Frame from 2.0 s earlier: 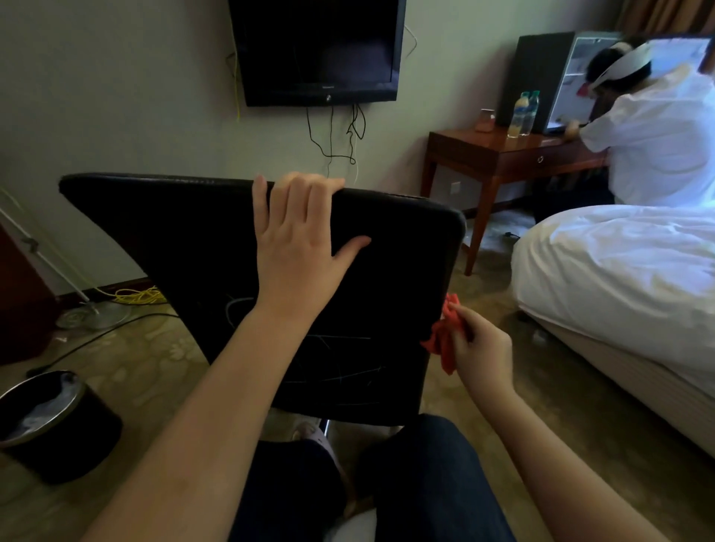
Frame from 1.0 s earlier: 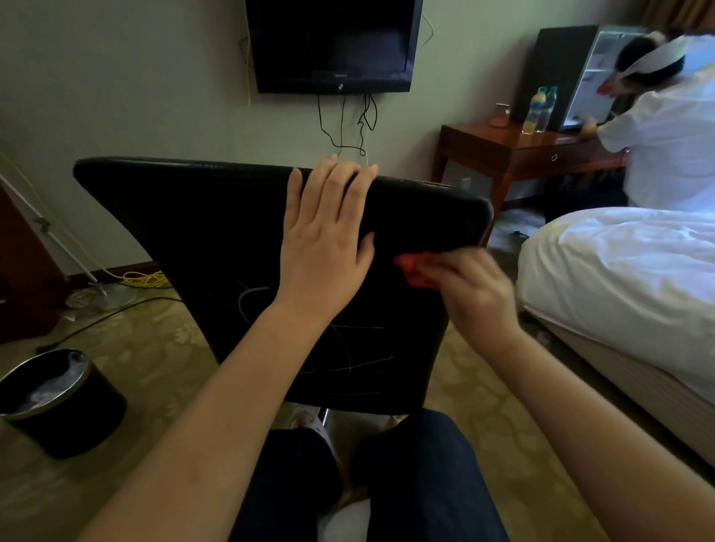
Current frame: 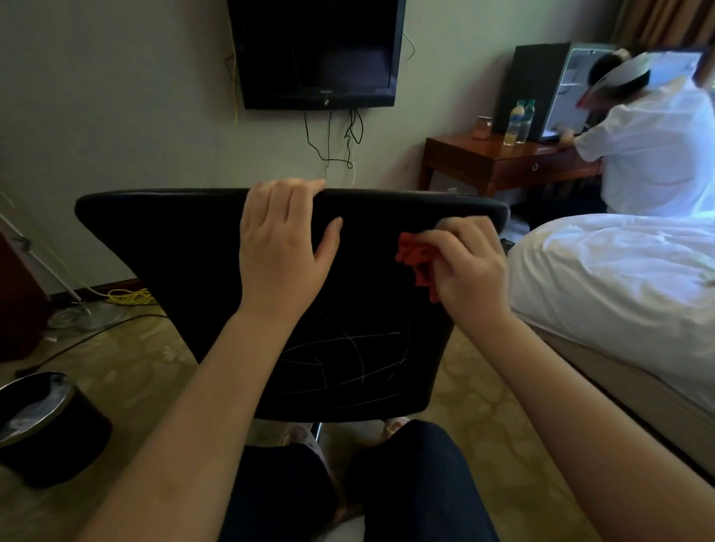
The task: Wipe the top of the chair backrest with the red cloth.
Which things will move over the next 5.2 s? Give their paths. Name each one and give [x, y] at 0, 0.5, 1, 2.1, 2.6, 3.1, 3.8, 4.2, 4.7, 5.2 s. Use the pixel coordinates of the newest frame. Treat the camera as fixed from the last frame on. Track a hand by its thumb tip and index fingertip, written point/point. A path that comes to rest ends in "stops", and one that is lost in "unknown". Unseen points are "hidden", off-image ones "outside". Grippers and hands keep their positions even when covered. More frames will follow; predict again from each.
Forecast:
red cloth: [418, 259] [404, 246] [397, 247] [366, 265] [346, 298] [341, 314] [323, 272] [332, 320] [338, 334] [326, 335]
black swivel chair: [317, 300] [314, 299] [309, 298] [325, 295] [324, 296] [330, 295] [334, 293] stops
left hand: [332, 214]/[312, 187] [326, 220]/[312, 187] [312, 225]/[309, 178] [279, 220]/[261, 177] [281, 219]/[235, 203] [293, 220]/[248, 203] [295, 219]/[251, 203] [303, 222]/[258, 205] stops
right hand: [439, 233]/[426, 231] [426, 218]/[415, 214] [416, 224]/[406, 219] [381, 240]/[371, 240] [354, 281]/[342, 278] [347, 295]/[335, 294] [340, 242]/[328, 238] [340, 309]/[329, 305] [343, 332]/[337, 328] [335, 332]/[323, 327]

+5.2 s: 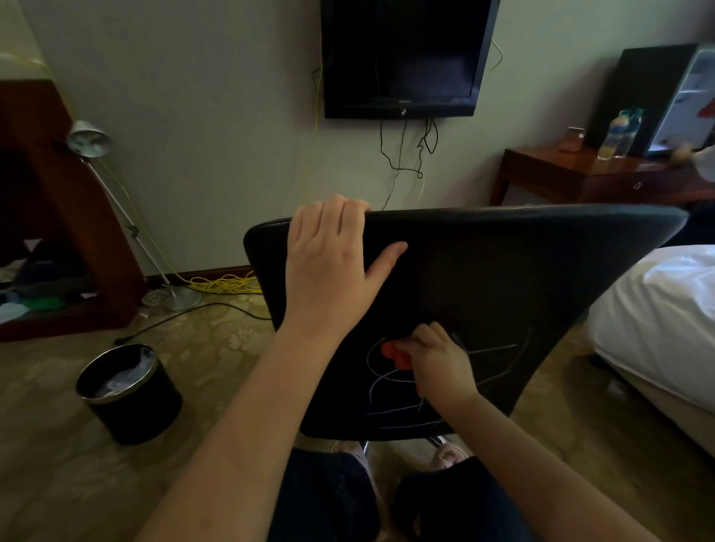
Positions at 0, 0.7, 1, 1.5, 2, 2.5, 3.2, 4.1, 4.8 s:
red cloth: [397, 354] [399, 358] [411, 401] [405, 516] [413, 487] [399, 412] [385, 343] [374, 341] [406, 343]
black swivel chair: [433, 316] [436, 321] [443, 329] [445, 359] [445, 359] [445, 359] [373, 291] [381, 289] [409, 280]
left hand: [397, 235]/[357, 216] [400, 255]/[379, 213] [382, 340]/[377, 298] [411, 511]/[417, 492] [405, 485]/[414, 472] [378, 410]/[371, 380] [312, 363]/[273, 333] [312, 375]/[303, 343] [347, 386]/[339, 357]
right hand: [407, 353]/[395, 344] [413, 355]/[398, 345] [430, 400]/[416, 376] [417, 524]/[406, 496] [414, 506]/[420, 460] [406, 417]/[414, 391] [401, 339]/[405, 338] [382, 341]/[386, 339] [409, 345]/[415, 343]

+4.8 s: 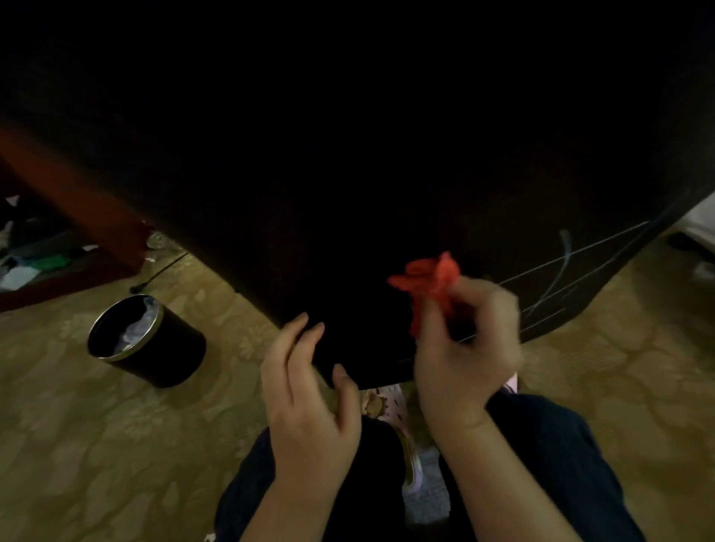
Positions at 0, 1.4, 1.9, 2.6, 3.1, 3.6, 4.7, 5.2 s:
red cloth: [428, 285] [501, 280] [606, 270] [603, 279] [526, 302] [650, 271] [620, 316] [692, 248]
black swivel chair: [402, 162] [480, 148] [474, 158] [539, 176] [540, 182] [484, 191] [441, 183] [456, 189]
left hand: [335, 365]/[316, 323] [426, 349]/[425, 292] [449, 340]/[453, 288] [425, 335]/[429, 277] [413, 331]/[418, 274] [423, 338]/[419, 280] [420, 361]/[411, 302] [422, 363]/[411, 302]
right hand: [432, 287]/[443, 284] [527, 284]/[532, 267] [589, 280]/[597, 279] [592, 286]/[600, 279] [542, 301]/[544, 293] [629, 280]/[642, 270] [657, 318]/[644, 284] [687, 255]/outside

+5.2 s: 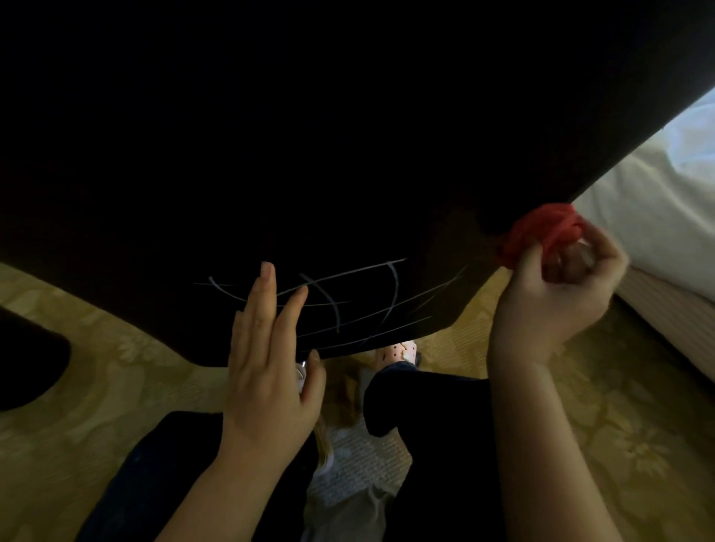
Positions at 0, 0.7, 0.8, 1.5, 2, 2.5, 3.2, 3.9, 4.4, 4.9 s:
red cloth: [542, 232] [480, 254] [519, 247] [484, 248] [478, 249] [488, 259] [423, 258] [324, 285] [343, 284] [383, 267]
black swivel chair: [313, 151] [308, 149] [307, 150] [307, 167] [305, 170] [298, 177] [296, 183] [297, 171] stops
left hand: [313, 353]/[300, 289] [308, 352]/[296, 291] [304, 352]/[294, 291] [307, 351]/[298, 291] [306, 349]/[296, 288] [293, 339]/[286, 286] [240, 336]/[219, 292] [150, 336]/[85, 297] [150, 325]/[60, 286] [139, 321]/[70, 285]
right hand: [538, 238]/[584, 224] [481, 264]/[497, 246] [520, 251]/[541, 234] [481, 257]/[498, 245] [480, 255]/[505, 246] [489, 262]/[513, 252] [425, 270]/[446, 255] [334, 296]/[334, 274] [348, 297]/[349, 277] [383, 276]/[395, 257]

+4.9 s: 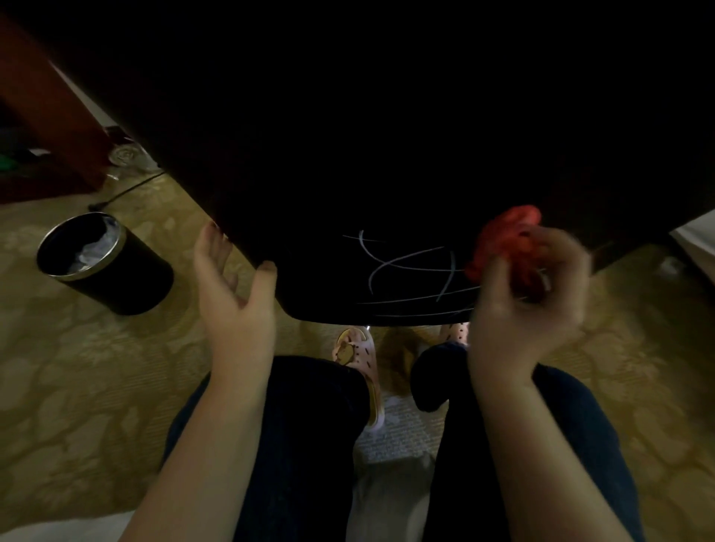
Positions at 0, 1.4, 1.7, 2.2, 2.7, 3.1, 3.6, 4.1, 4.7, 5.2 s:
red cloth: [506, 242] [568, 233] [415, 261] [369, 273] [384, 273] [538, 241] [543, 243] [578, 240] [554, 247] [534, 243]
black swivel chair: [427, 132] [482, 90] [492, 103] [492, 109] [486, 110] [486, 118] [483, 122] [480, 124] [477, 126] [467, 131]
left hand: [266, 258]/[214, 216] [301, 284]/[293, 258] [305, 278]/[293, 259] [294, 278]/[293, 258] [283, 277]/[291, 260] [280, 278]/[292, 264] [282, 277]/[297, 265] [284, 272]/[294, 259] [281, 269]/[289, 257] [274, 272]/[291, 260]
right hand: [503, 253]/[524, 234] [563, 241]/[597, 228] [419, 269]/[432, 243] [383, 283]/[384, 260] [395, 286]/[395, 268] [531, 257]/[561, 237] [542, 252]/[570, 236] [577, 249]/[608, 235] [553, 256]/[576, 243] [531, 261]/[563, 239]

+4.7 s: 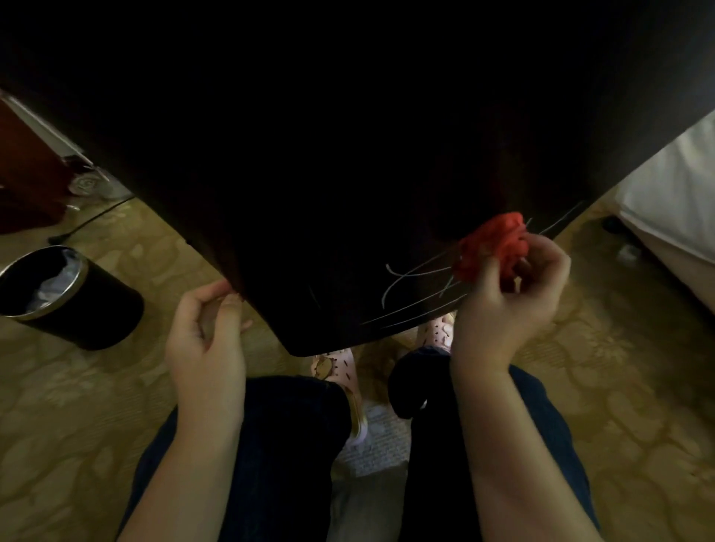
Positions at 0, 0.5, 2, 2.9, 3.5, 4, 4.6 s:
red cloth: [493, 248] [470, 247] [234, 308] [228, 314] [301, 322] [313, 309] [310, 311]
black swivel chair: [408, 140] [398, 145] [380, 144] [389, 146] [394, 148] [385, 143] [379, 145]
left hand: [230, 293]/[237, 280] [224, 296]/[239, 283] [182, 293]/[212, 273] [155, 302]/[209, 283] [192, 293]/[222, 276] [258, 299]/[233, 274] [262, 317]/[236, 285]
right hand: [493, 258]/[512, 243] [469, 264]/[494, 242] [267, 298]/[247, 290] [255, 314]/[232, 309] [333, 319]/[313, 314] [342, 313]/[322, 304] [332, 321]/[320, 304]

